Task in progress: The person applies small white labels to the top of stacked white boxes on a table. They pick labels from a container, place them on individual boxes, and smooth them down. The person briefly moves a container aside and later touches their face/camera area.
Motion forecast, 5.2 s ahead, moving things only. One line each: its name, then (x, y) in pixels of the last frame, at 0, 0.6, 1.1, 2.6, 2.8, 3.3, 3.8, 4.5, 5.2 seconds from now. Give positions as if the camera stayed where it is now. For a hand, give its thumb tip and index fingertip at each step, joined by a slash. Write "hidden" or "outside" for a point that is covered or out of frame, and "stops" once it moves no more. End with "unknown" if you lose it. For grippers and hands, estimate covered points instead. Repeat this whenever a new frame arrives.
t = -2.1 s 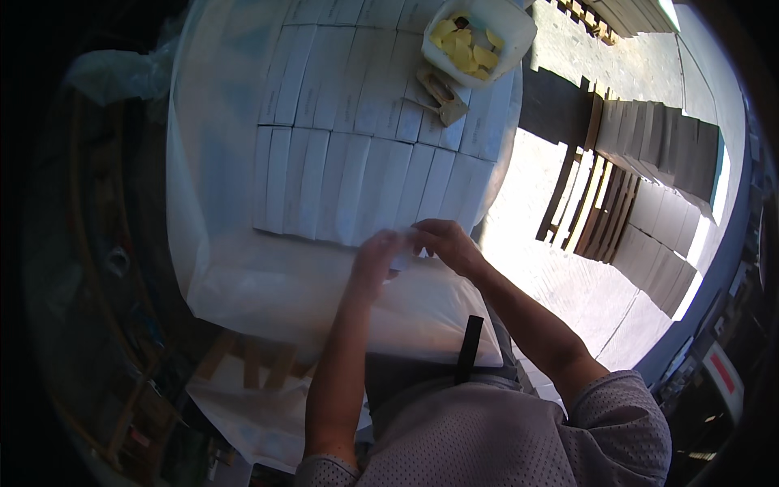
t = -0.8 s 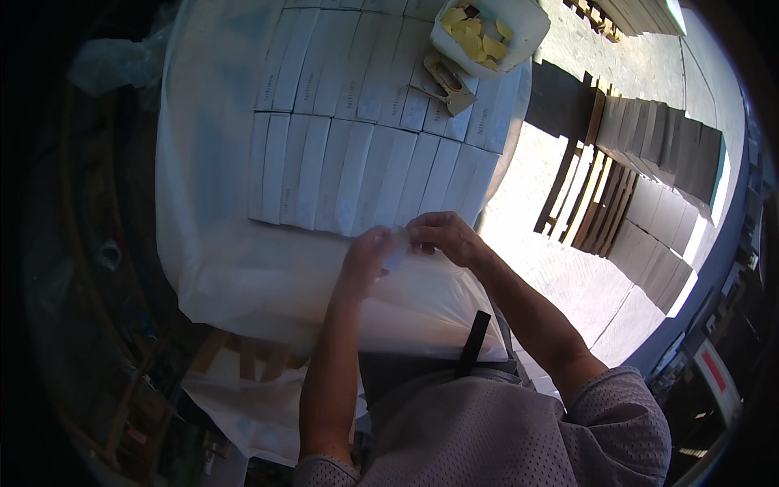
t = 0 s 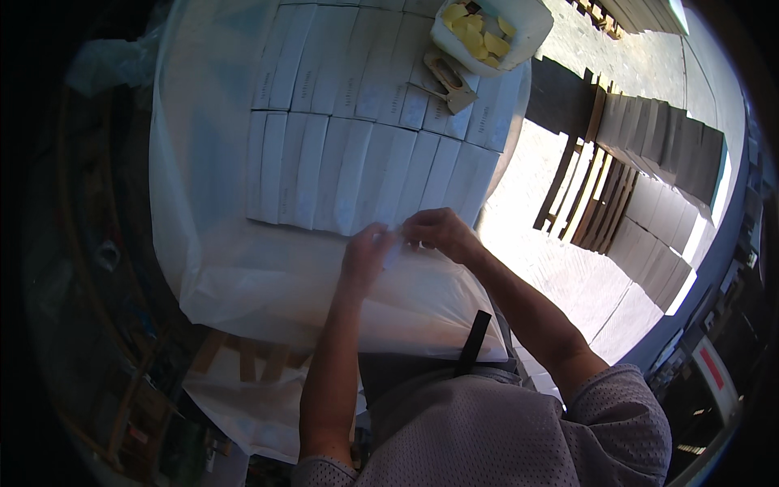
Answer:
small stack of white labels: (388, 253) hidden hidden (464, 32) hidden hidden hidden hidden hidden
small white label: (394, 239) (397, 237) (392, 233) (517, 156) (475, 168) (351, 176) (277, 203) (280, 204) (281, 192)
yellow backing paper: hidden hidden hidden (480, 49) (458, 38) hidden hidden hidden hidden
left hand: (391, 234)/(392, 235) (393, 234)/(389, 236) (386, 232)/(386, 231) (480, 38)/(476, 37) (457, 38)/(454, 34) (344, 194)/(346, 190) (292, 208)/(280, 208) (293, 204)/(277, 212) (284, 198)/(285, 201)
right hand: (408, 228)/(405, 233) (403, 232)/(403, 227) (403, 229)/(403, 223) (520, 152)/(511, 150) (496, 167)/(488, 170) (358, 176)/(358, 168) (279, 196)/(277, 192) (280, 196)/(281, 195) (281, 179)/(289, 176)

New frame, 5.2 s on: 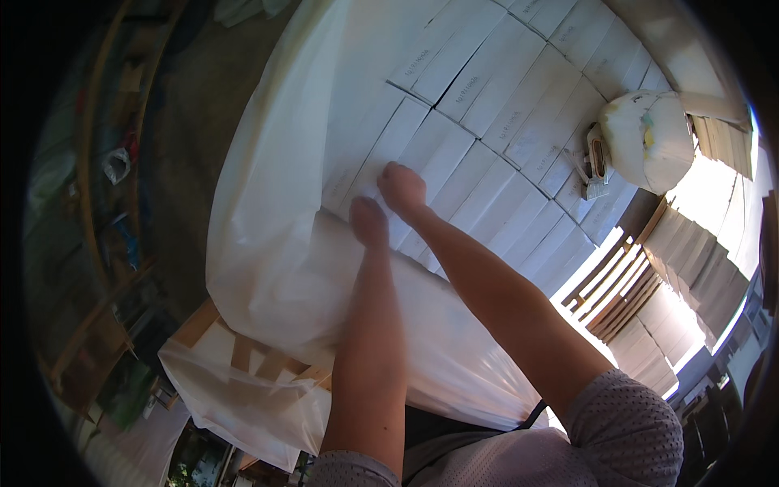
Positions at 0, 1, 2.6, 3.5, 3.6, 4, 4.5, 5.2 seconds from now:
small stack of white labels: hidden hidden (163, 384) (92, 193) (87, 165) (68, 106) hidden hidden
left hand: (369, 198)/(366, 201) (478, 258)/(494, 254) (142, 348)/(168, 372) (92, 167)/(101, 169) (89, 147)/(96, 148) unknown
right hand: (380, 177)/(388, 176) (480, 303)/(474, 297) (167, 370)/(172, 360) (81, 165)/(94, 164) (76, 143)/(87, 143) unknown

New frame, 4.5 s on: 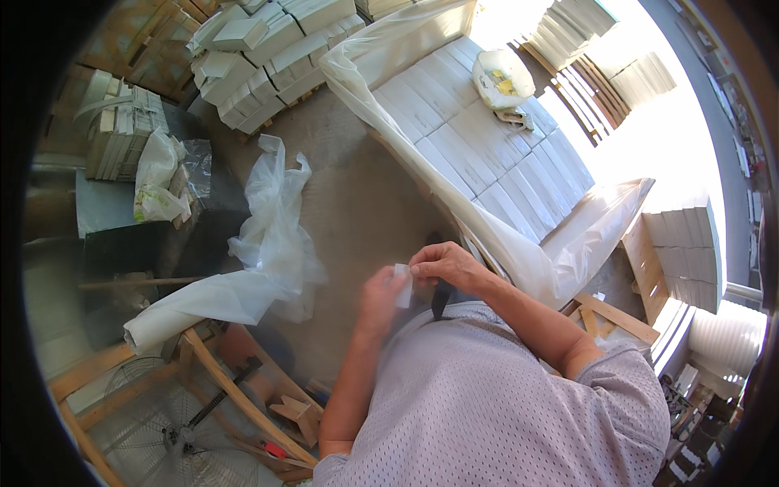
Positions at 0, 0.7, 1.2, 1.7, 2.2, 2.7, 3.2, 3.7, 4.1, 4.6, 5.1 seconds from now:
small stack of white labels: (402, 289) (406, 213) (408, 163) hidden hidden hidden hidden hidden hidden (453, 163) (455, 161)
small white label: (403, 274) (418, 180) (424, 149) (469, 156) (484, 161) (486, 160) (482, 184) (482, 178) (480, 181) (490, 171) (490, 171)
yellow backing paper: hidden hidden hidden hidden (475, 174) (476, 130) hidden hidden hidden hidden hidden
left hand: (404, 272)/(406, 275) (418, 184)/(417, 185) (421, 155)/(422, 161) (459, 161)/(459, 164) (476, 163)/(474, 169) (472, 119)/(470, 121) (492, 79)/(491, 75) (465, 179)/(476, 175) (454, 176)/(470, 173) (470, 155)/(468, 171) (470, 153)/(471, 172)
right hand: (414, 269)/(411, 272) (424, 185)/(425, 186) (438, 158)/(436, 158) (472, 160)/(468, 167) (486, 164)/(479, 169) (492, 171)/(486, 173) (486, 192)/(482, 193) (481, 188)/(478, 189) (481, 192)/(478, 200) (474, 164)/(472, 169) (474, 161)/(469, 164)

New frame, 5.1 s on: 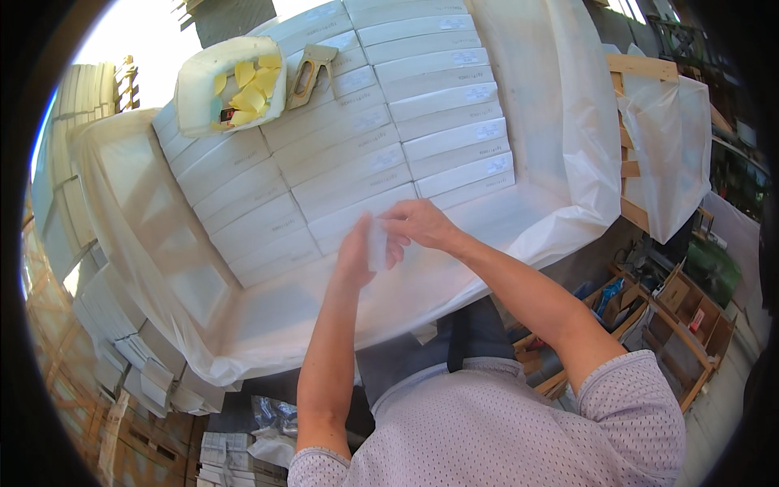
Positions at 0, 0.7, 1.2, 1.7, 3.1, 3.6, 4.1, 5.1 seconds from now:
small stack of white labels: (376, 247) (392, 254) (390, 255) (393, 258) hidden hidden hidden hidden
small white label: hidden (395, 237) (391, 237) (395, 243) (392, 234) (392, 228) (413, 180) (401, 200)
yellow backing paper: hidden hidden hidden hidden hidden (399, 238) (220, 103) hidden
left hand: (365, 212)/(397, 221) (390, 232)/(396, 236) (392, 237)/(396, 240) (396, 243)/(397, 248) (384, 234)/(390, 236) (379, 222)/(380, 226) (221, 113)/(217, 116) (387, 221)/(386, 206)
right hand: (387, 223)/(386, 225) (404, 227)/(403, 234) (405, 232)/(400, 236) (402, 238)/(404, 241) (399, 228)/(399, 232) (395, 220)/(394, 223) (424, 181)/(420, 184) (410, 205)/(409, 207)

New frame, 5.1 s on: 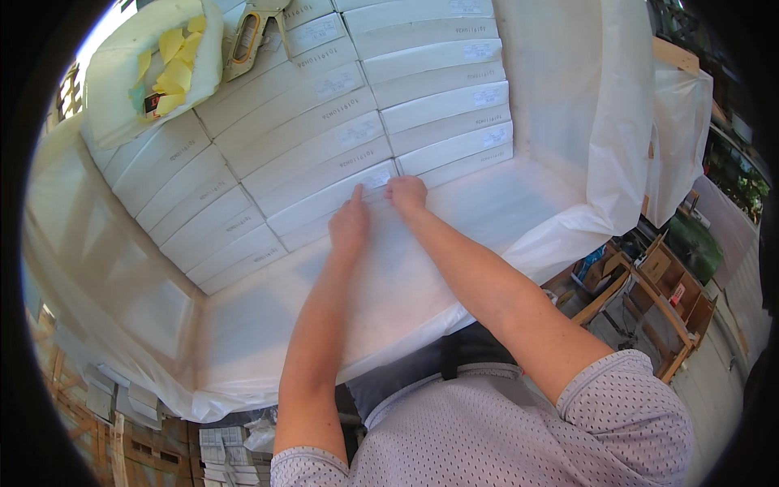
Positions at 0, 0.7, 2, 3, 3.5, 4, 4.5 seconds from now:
small stack of white labels: hidden hidden (407, 371) (434, 400) (438, 405) hidden hidden
small white label: hidden hidden hidden (435, 394) (438, 397) (427, 367) (433, 357)
left hand: (362, 205)/(359, 185) (351, 191)/(355, 188) (380, 351)/(420, 344) (431, 391)/(440, 385) (435, 396)/(445, 390) (430, 369)/(432, 362) (432, 366)/(432, 360)
right hand: (389, 183)/(387, 185) (379, 170)/(377, 176) (422, 363)/(412, 349) (452, 399)/(439, 383) (458, 397)/(442, 381) (446, 376)/(442, 359) (445, 366)/(441, 347)

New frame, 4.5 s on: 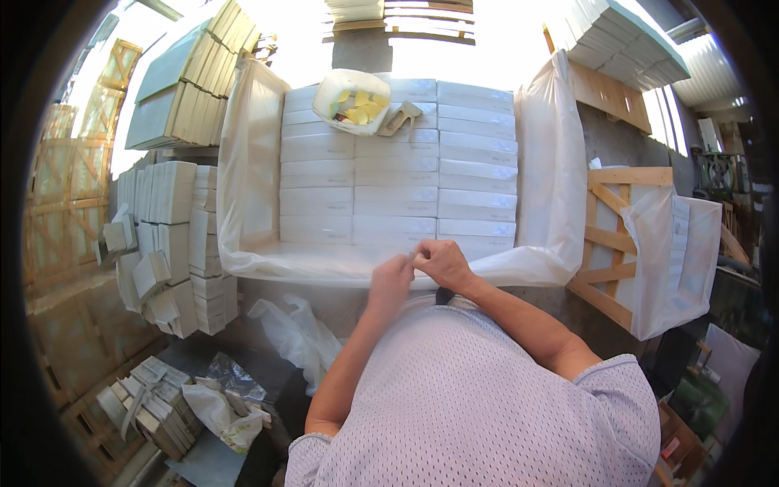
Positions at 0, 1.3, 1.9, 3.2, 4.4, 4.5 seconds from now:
small white label: (413, 257) (373, 238) (375, 184) (360, 219) (344, 234) (344, 234)
yellow backing paper: hidden (380, 247) (346, 178) hidden hidden hidden
left hand: (410, 262)/(410, 268) (367, 236)/(374, 236) (346, 171)/(351, 171) (324, 122)/(324, 122) (336, 234)/(333, 236) (337, 234)/(333, 237)
right hand: (417, 257)/(419, 256) (374, 233)/(375, 238) (385, 181)/(383, 187) (365, 215)/(365, 218) (348, 238)/(350, 242) (348, 238)/(350, 243)

